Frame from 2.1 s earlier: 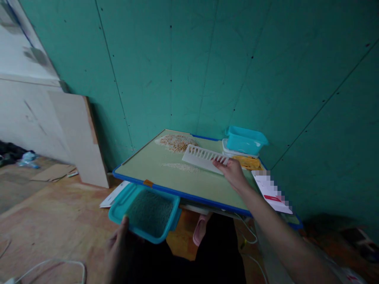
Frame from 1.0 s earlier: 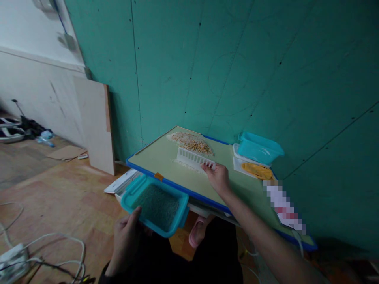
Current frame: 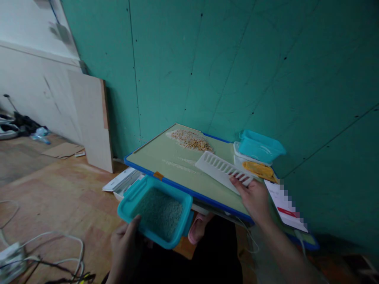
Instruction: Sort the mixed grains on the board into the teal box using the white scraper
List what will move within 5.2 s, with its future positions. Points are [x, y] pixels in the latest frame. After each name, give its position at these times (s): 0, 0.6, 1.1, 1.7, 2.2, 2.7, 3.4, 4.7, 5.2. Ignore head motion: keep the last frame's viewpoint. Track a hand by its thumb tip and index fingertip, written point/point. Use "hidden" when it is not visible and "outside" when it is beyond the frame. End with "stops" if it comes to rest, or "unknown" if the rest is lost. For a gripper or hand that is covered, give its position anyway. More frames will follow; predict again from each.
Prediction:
teal plastic box with rice: [156, 211] [160, 204] [159, 206] [159, 206] [156, 207] [156, 205] [151, 209] [153, 207] [157, 205]
white slotted scraper: [223, 171] [208, 174] [192, 183] [201, 164] [193, 168] [187, 171] [186, 155] [174, 166] [239, 168]
left hand: [147, 213]/[141, 239] [147, 204]/[151, 228] [146, 203]/[148, 226] [144, 203]/[147, 227] [141, 203]/[143, 227] [142, 201]/[142, 225] [134, 204]/[133, 229] [137, 200]/[137, 227] [144, 203]/[144, 227]
right hand: [230, 176]/[229, 180] [215, 181]/[213, 184] [202, 187]/[198, 187] [206, 167]/[206, 170] [199, 165]/[203, 164] [193, 168]/[198, 168] [191, 153]/[194, 153] [180, 163]/[186, 161] [244, 168]/[248, 167]

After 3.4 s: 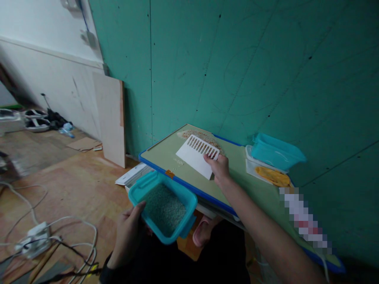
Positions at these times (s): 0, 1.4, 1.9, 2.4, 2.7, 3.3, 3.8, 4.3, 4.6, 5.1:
teal plastic box with rice: [163, 206] [165, 203] [168, 202] [167, 204] [172, 210] [176, 207] [177, 208] [176, 206] [176, 205] [172, 206]
white slotted scraper: [198, 155] [186, 165] [252, 173] [239, 175] [222, 168] [201, 167] [226, 182] [219, 175] [211, 177] [205, 165]
left hand: [148, 199]/[146, 222] [150, 195]/[150, 222] [156, 199]/[155, 222] [157, 198]/[153, 223] [160, 203]/[158, 231] [163, 198]/[159, 220] [163, 198]/[161, 222] [163, 196]/[161, 219] [162, 196]/[160, 219] [158, 197]/[154, 219]
right hand: [203, 154]/[206, 154] [192, 163]/[197, 162] [259, 174]/[262, 173] [246, 175]/[247, 175] [228, 168]/[230, 170] [207, 165]/[211, 167] [234, 180]/[237, 180] [227, 175]/[229, 175] [219, 175]/[221, 175] [212, 164]/[215, 164]

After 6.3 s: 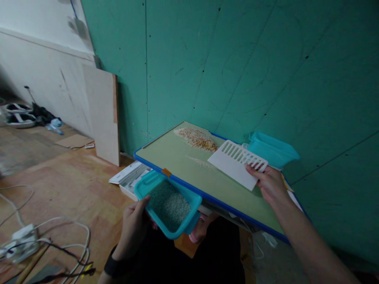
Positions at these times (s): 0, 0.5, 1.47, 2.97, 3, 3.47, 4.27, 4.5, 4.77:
teal plastic box with rice: [168, 204] [170, 203] hidden [170, 204] [170, 204] [160, 197] [161, 198] [162, 199] [166, 205]
white slotted scraper: [237, 164] [233, 167] [213, 162] [201, 177] [201, 176] [195, 162] [186, 164] [199, 164] [243, 169]
right hand: [243, 166]/[247, 165] [239, 168]/[241, 168] [220, 162]/[222, 161] [209, 173]/[212, 172] [210, 172]/[212, 171] [201, 161]/[204, 159] [193, 161]/[197, 161] [208, 162]/[211, 161] [248, 170]/[252, 169]

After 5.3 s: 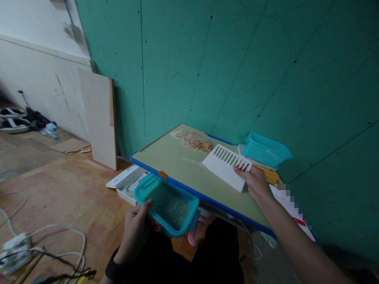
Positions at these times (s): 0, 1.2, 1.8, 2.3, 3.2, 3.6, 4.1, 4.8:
teal plastic box with rice: [167, 204] [167, 205] [164, 205] [165, 204] [164, 203] [165, 204] [164, 204] [156, 200]
white slotted scraper: hidden [193, 168] [192, 171] [193, 167] [195, 160] [189, 170] [201, 156] [186, 161]
left hand: [155, 198]/[155, 222] [154, 197]/[152, 221] [149, 196]/[147, 219] [149, 196]/[149, 219] [149, 195]/[148, 217] [150, 195]/[149, 219] [148, 196]/[147, 218] [144, 192]/[143, 216]

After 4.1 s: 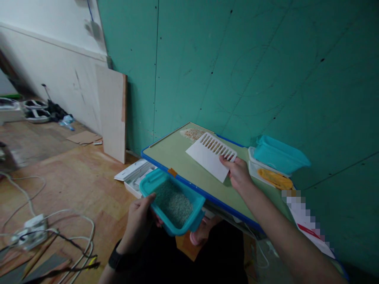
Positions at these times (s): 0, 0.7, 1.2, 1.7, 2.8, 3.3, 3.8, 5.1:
teal plastic box with rice: [172, 201] [166, 197] [167, 197] [170, 202] stops
white slotted scraper: [211, 156] [195, 160] [192, 165] [217, 178] [255, 166] [245, 160] [236, 158] [227, 153]
right hand: [216, 157]/[220, 156] [201, 159]/[206, 157] [198, 164]/[203, 163] [224, 176]/[227, 176] [260, 167]/[262, 167] [250, 160]/[251, 161] [240, 159]/[242, 161] [232, 155]/[233, 157]

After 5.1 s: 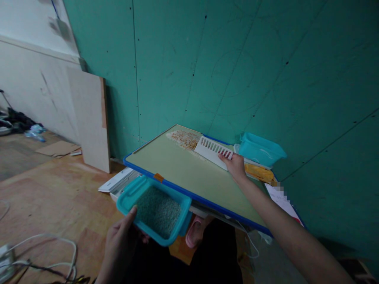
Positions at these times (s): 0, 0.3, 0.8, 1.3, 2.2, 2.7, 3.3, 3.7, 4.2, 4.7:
white slotted scraper: [213, 152] [211, 152] [205, 150] [202, 149] stops
right hand: [217, 154]/[219, 155] [215, 154]/[217, 155] [210, 153]/[211, 153] [207, 151]/[208, 152] stops

